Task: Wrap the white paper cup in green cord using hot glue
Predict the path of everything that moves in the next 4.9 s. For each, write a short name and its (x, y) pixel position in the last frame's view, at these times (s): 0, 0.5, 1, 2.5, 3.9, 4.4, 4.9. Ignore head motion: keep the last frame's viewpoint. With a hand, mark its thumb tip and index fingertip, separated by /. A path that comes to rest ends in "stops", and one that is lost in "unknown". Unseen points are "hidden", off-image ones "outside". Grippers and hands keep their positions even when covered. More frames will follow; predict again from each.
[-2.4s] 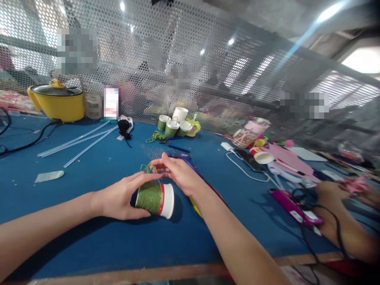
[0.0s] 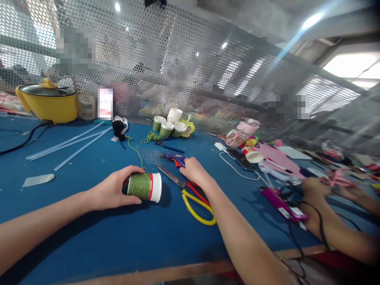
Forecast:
white paper cup wrapped in green cord: (144, 186) (143, 181) (140, 176) (139, 176) (140, 179) (142, 181) (142, 182)
blue hot glue gun: (177, 159) (182, 152) (176, 165) (176, 177) (179, 172) stops
left hand: (140, 199)/(144, 175) (138, 191)/(142, 170) (137, 188)/(138, 168) (137, 185)/(139, 166) (135, 186)/(142, 171) (133, 186)/(143, 174) (134, 186)/(144, 174)
right hand: (182, 167)/(181, 168) (180, 164)/(179, 163) (171, 176)/(174, 182) (172, 185)/(175, 190) (175, 181)/(172, 185) (176, 182)/(178, 189) (174, 182)/(178, 188)

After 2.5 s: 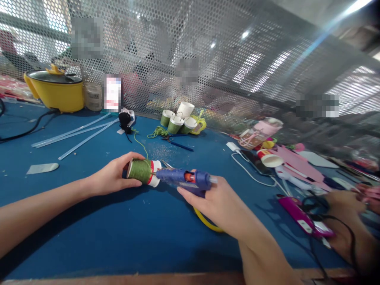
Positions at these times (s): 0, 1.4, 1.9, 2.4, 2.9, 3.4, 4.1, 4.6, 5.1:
white paper cup wrapped in green cord: (144, 172) (145, 176) (147, 178) (147, 179) (146, 177) (145, 174) (148, 180) (145, 174) (145, 173)
blue hot glue gun: (188, 180) (193, 175) (194, 175) (193, 174) (193, 175) (191, 179) (190, 172) (192, 175) (192, 177)
left hand: (141, 182)/(144, 161) (140, 183)/(148, 168) (138, 182)/(149, 170) (138, 182)/(149, 171) (138, 182)/(149, 170) (140, 183)/(147, 166) (139, 184)/(151, 174) (140, 183)/(146, 165) (144, 183)/(144, 162)
right hand: (179, 186)/(183, 191) (184, 182)/(180, 185) (185, 183)/(186, 190) (183, 182)/(186, 190) (184, 184)/(184, 190) (184, 187)/(181, 193) (180, 179)/(193, 191) (181, 184)/(183, 190) (184, 185)/(179, 187)

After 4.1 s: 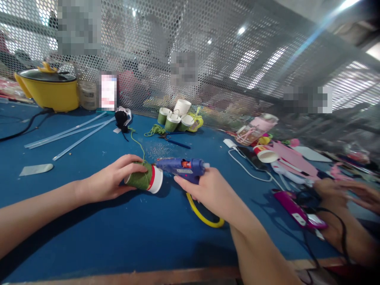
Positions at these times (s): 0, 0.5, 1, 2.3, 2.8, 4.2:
blue hot glue gun: (185, 168) (186, 172) (187, 173) (185, 162) (185, 150) hidden
green cord: (138, 143) (138, 143) (138, 143) (138, 143) (138, 143) (150, 150)
left hand: (135, 182)/(147, 172) (137, 181)/(142, 163) (140, 181)/(140, 160) (136, 182)/(147, 171) (139, 185)/(144, 163) (142, 193)/(150, 166)
right hand: (176, 176)/(189, 187) (177, 180)/(180, 187) (180, 182)/(175, 184) (176, 172)/(184, 181) (181, 154)/(186, 161) (162, 152)/(164, 154)

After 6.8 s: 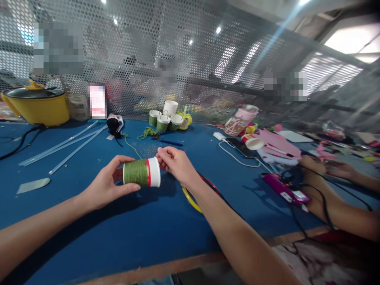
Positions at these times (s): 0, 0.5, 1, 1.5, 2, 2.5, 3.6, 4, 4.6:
white paper cup wrapped in green cord: (142, 173) (138, 169) (137, 168) (141, 173) (145, 185) (145, 188) (140, 178) (137, 175) (137, 174)
blue hot glue gun: (177, 155) (177, 155) (177, 155) (177, 155) (177, 155) (177, 155) (178, 147) (174, 158) (174, 162)
green cord: (137, 152) (131, 148) (129, 147) (131, 149) (133, 152) (133, 153) (128, 147) stops
left hand: (140, 186)/(134, 165) (137, 167)/(135, 164) (137, 174)/(137, 158) (139, 183)/(140, 161) (140, 196)/(146, 168) (140, 198)/(148, 171) (138, 185)/(143, 169) (134, 183)/(140, 166) (135, 181)/(139, 164)
right hand: (155, 149)/(156, 159) (144, 164)/(146, 173) (146, 166)/(149, 173) (153, 158)/(156, 163) (149, 155)/(140, 170) (137, 143)/(131, 161) (175, 159)/(178, 159) (170, 171)/(170, 173) (169, 173)/(180, 183)

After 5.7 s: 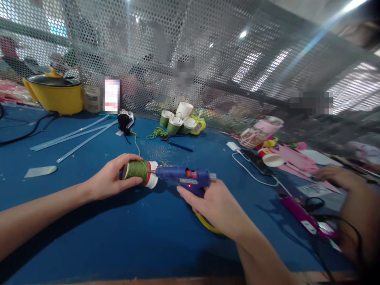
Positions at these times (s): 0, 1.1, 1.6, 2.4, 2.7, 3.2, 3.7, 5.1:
white paper cup wrapped in green cord: (141, 173) (144, 179) (145, 180) (144, 180) (143, 177) (142, 175) (141, 174) (145, 179)
blue hot glue gun: (187, 176) (187, 172) (187, 172) (188, 173) (189, 176) (188, 177) (187, 180) (188, 164)
left hand: (142, 178)/(143, 162) (141, 187)/(148, 169) (140, 188)/(149, 171) (140, 187)/(148, 170) (140, 184)/(146, 168) (141, 181)/(144, 165) (141, 177)/(141, 163) (139, 187)/(148, 173)
right hand: (178, 185)/(181, 191) (179, 181)/(193, 197) (180, 181)/(190, 197) (180, 182)/(188, 196) (181, 184)/(187, 196) (180, 185)/(185, 194) (180, 188)/(181, 195) (179, 173)/(185, 176)

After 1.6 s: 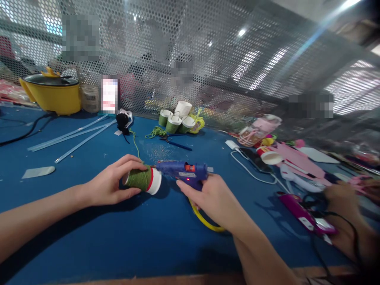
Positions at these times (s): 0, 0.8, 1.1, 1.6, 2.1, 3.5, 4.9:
blue hot glue gun: (186, 171) (187, 172) (187, 174) (187, 176) (185, 178) (187, 163) (193, 160)
green cord: (136, 146) (136, 146) (136, 146) (136, 146) (136, 146) (136, 146) (144, 150)
left hand: (139, 187)/(148, 170) (139, 186)/(147, 169) (139, 184)/(145, 167) (140, 181)/(143, 164) (140, 176)/(140, 162) (138, 187)/(147, 172) (140, 189)/(149, 168)
right hand: (179, 180)/(189, 195) (179, 180)/(187, 194) (179, 183)/(186, 194) (179, 184)/(184, 193) (179, 186)/(180, 194) (177, 172)/(184, 175) (148, 153)/(150, 157)

